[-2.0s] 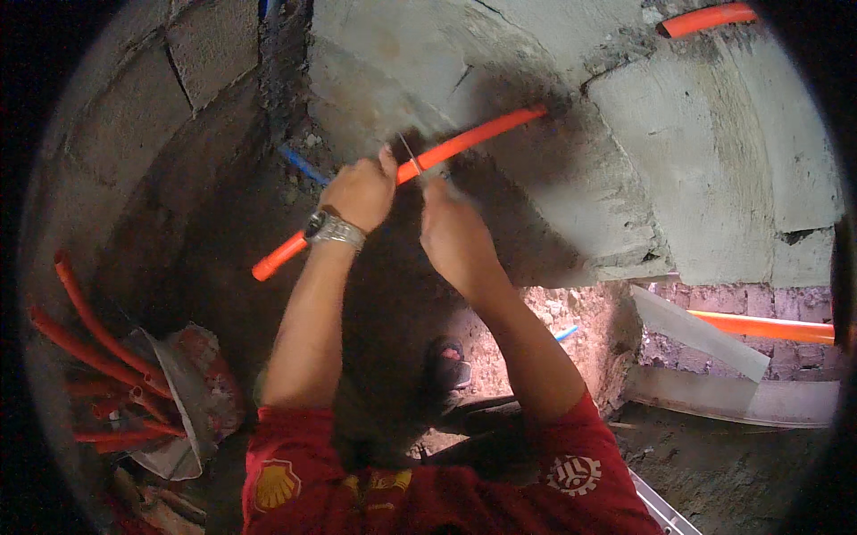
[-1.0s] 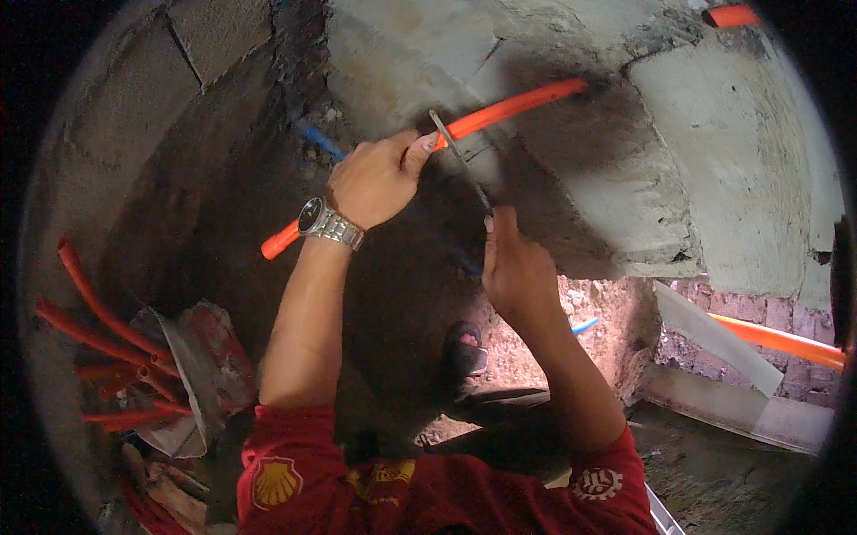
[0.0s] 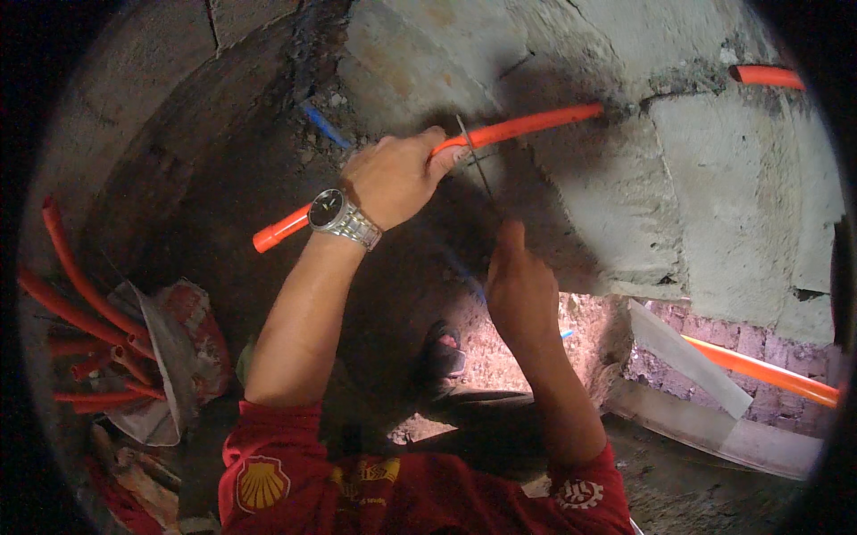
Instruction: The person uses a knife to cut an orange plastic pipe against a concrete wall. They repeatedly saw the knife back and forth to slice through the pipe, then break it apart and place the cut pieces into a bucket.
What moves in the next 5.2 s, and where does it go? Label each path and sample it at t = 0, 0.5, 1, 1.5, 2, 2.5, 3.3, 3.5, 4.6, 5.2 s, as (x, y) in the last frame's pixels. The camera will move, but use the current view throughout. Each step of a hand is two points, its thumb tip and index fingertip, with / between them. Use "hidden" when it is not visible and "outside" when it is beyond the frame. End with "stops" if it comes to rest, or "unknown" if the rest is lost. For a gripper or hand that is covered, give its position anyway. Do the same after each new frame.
orange plastic pipe with flared end: (431, 154) (435, 156) (437, 159) (437, 160) (435, 154) (398, 146) (395, 147) (395, 166) (309, 154) (281, 155)
thin metal saw blade: (478, 166) (474, 147) (457, 143) (472, 176) (459, 146) (457, 220) (438, 312) (437, 321) (371, 179) (418, 176)
left hand: (459, 152)/(438, 151) (461, 159)/(439, 150) (453, 166)/(431, 154) (452, 170)/(429, 158) (458, 174)/(437, 159) (410, 164)/(403, 153) (402, 152)/(399, 153) (407, 171)/(402, 164) (307, 166)/(297, 140) (256, 164)/(259, 151)
right hand: (501, 252)/(508, 243) (492, 219)/(500, 201) (472, 211)/(482, 183) (483, 244)/(491, 226) (474, 206)/(478, 186) (476, 278)/(477, 255) (448, 336)/(443, 316) (454, 345)/(449, 328) (363, 238)/(358, 227) (398, 224)/(391, 215)

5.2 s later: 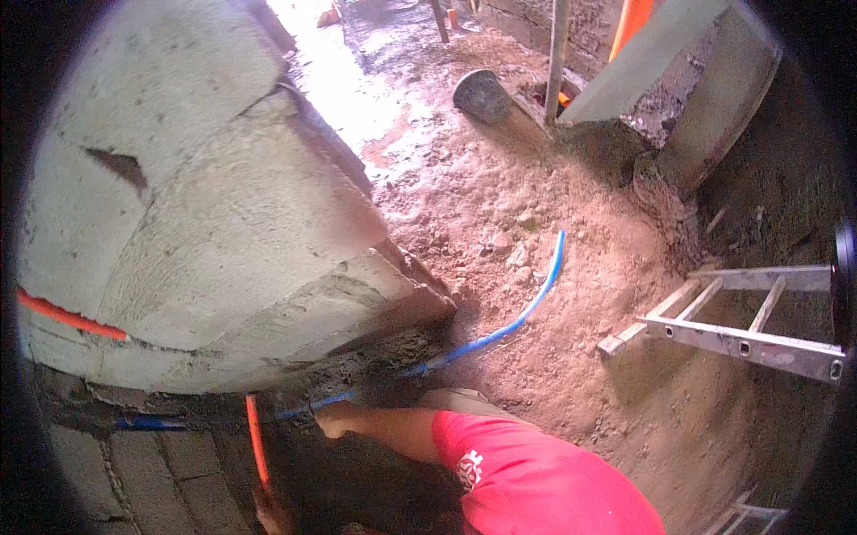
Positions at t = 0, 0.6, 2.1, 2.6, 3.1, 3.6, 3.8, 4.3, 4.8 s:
orange plastic pipe with flared end: (265, 481) (303, 498) (307, 475) (261, 475) (265, 462) stops
thin metal saw blade: (309, 407) hidden (275, 441) (276, 345) (267, 406) (271, 427) (254, 421) (252, 419) (260, 426)
left hand: (261, 495)/(261, 488) (307, 496)/(303, 495) (309, 472)/(303, 471) (264, 488)/(273, 494) (269, 470)/(266, 468) (266, 469)/(265, 467) (261, 466)/(262, 464) stops
right hand: (332, 432)/(330, 429) (286, 441)/(287, 434) (302, 433)/(310, 420) (281, 375)/(287, 370) (296, 423)/(295, 413) (305, 435)/(307, 427) (289, 431)/(287, 422) (291, 426)/(283, 414) (286, 435)/(280, 424)

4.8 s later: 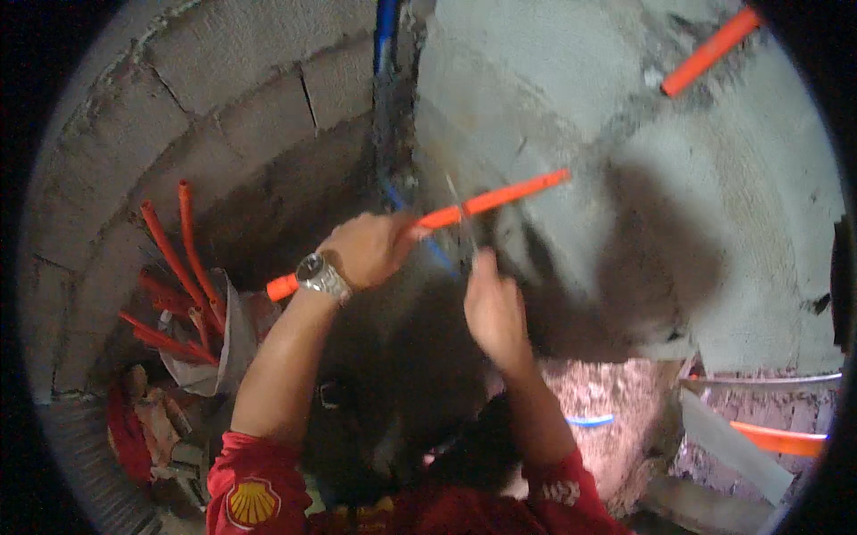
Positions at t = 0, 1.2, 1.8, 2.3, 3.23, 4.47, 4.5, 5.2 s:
orange plastic pipe with flared end: (420, 225) (375, 265) (397, 291) (389, 282) (370, 262) (367, 261) (363, 260) (376, 262)
thin metal saw blade: (463, 214) (520, 230) (468, 211) (503, 235) (398, 249) (402, 230) (399, 239) (401, 226)
left hand: (419, 227)/(406, 223) (369, 276)/(361, 262) (415, 306)/(407, 283) (396, 291)/(389, 277) (391, 265)/(384, 257) (394, 259)/(386, 254) stops
right hand: (470, 259)/(477, 245) (481, 250)/(478, 252) (460, 250)/(472, 262) (468, 257)/(468, 264) (418, 298)/(422, 297) (406, 287)/(410, 289) (406, 286)/(410, 290) (404, 281)/(408, 282)

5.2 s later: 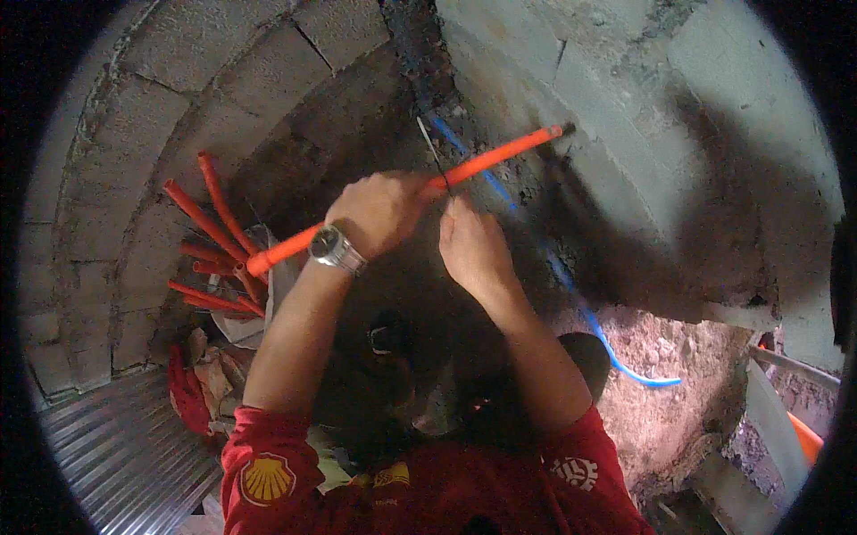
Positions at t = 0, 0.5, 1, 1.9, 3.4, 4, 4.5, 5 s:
orange plastic pipe with flared end: (408, 199) (412, 200) (391, 192) (405, 186) (409, 197) (406, 202) (415, 191) (415, 200)
thin metal saw blade: (435, 158) (436, 158) (431, 179) (442, 177) (465, 152) (434, 179) (431, 176) (431, 163)
left hand: (424, 193)/(420, 184) (424, 198)/(420, 189) (420, 190)/(416, 186) (439, 188)/(430, 182) (418, 205)/(416, 183) (421, 211)/(410, 190) (421, 196)/(416, 185) (429, 200)/(421, 195)
right hand: (443, 218)/(449, 220) (441, 218)/(448, 219) (446, 227)/(450, 229) (458, 224)/(462, 229) (471, 214)/(478, 218) (452, 231)/(460, 233) (447, 230)/(455, 230) (446, 230)/(454, 226)

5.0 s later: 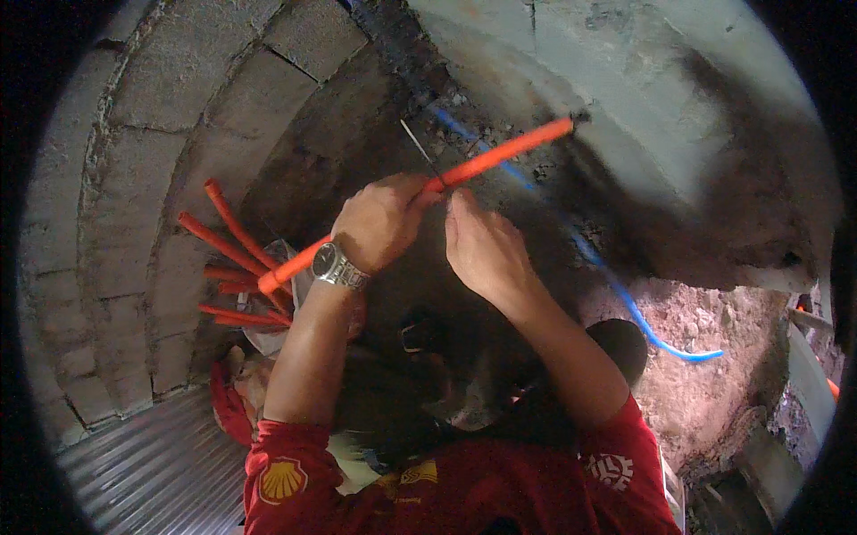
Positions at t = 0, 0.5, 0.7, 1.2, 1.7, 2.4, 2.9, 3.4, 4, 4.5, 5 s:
orange plastic pipe with flared end: (415, 195) (408, 196) (391, 195) (336, 206) (383, 231) (438, 223) (465, 202) (466, 203) (486, 205) (483, 184) (460, 192)
thin metal saw blade: (426, 155) (422, 161) (416, 180) (433, 187) (478, 208) (531, 149) (570, 146) (566, 167) (595, 185) (586, 163) (591, 150)
left hand: (429, 193)/(421, 189) (414, 192)/(409, 188) (410, 193)/(405, 189) (409, 179)/(408, 165) (440, 216)/(444, 191) (482, 218)/(479, 202) (488, 205)/(477, 202) (489, 190)/(477, 186) (538, 200)/(522, 180) (533, 171)/(521, 160) (523, 182)/(503, 208)
right hand: (451, 221)/(460, 216) (443, 225)/(451, 220) (443, 227)/(450, 225) (454, 228)/(457, 225) (452, 203)/(463, 184) (495, 187)/(504, 190) (524, 167)/(528, 179) (529, 168)/(535, 183) (577, 154)/(576, 177) (564, 120)/(565, 161) (565, 120)/(560, 130)

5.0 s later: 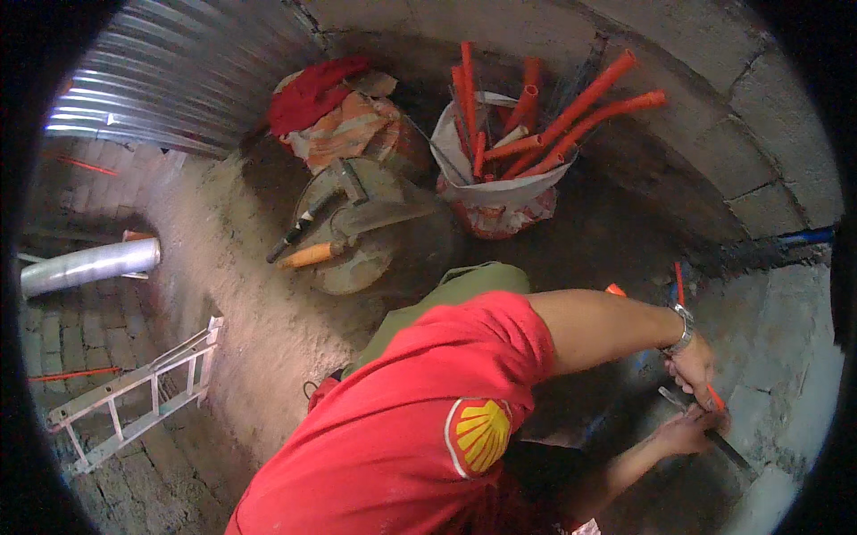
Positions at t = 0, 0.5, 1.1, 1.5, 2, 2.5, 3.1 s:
orange plastic pipe with flared end: (678, 349) (638, 283) (593, 242) (601, 243) (589, 230) (564, 224) (626, 209)
thin metal saw blade: (707, 431) (634, 371) (571, 324) (570, 316) hidden hidden hidden
short orange pipe piece: (679, 285) (679, 285) (679, 285) (679, 285) (679, 285) (680, 282) (613, 212)
left hand: (704, 411)/(680, 392) (656, 332)/(659, 327) (624, 287)/(625, 276) (619, 290)/(623, 281) (615, 279)/(618, 264) (582, 268)/(597, 264) (683, 253)/(693, 238)
right hand: (723, 414)/(715, 409) (609, 375)/(613, 374) (556, 346)/(562, 342) (556, 342)/(559, 338) (643, 319)/(649, 321) (670, 308)/(684, 304) (628, 253)/(629, 252)

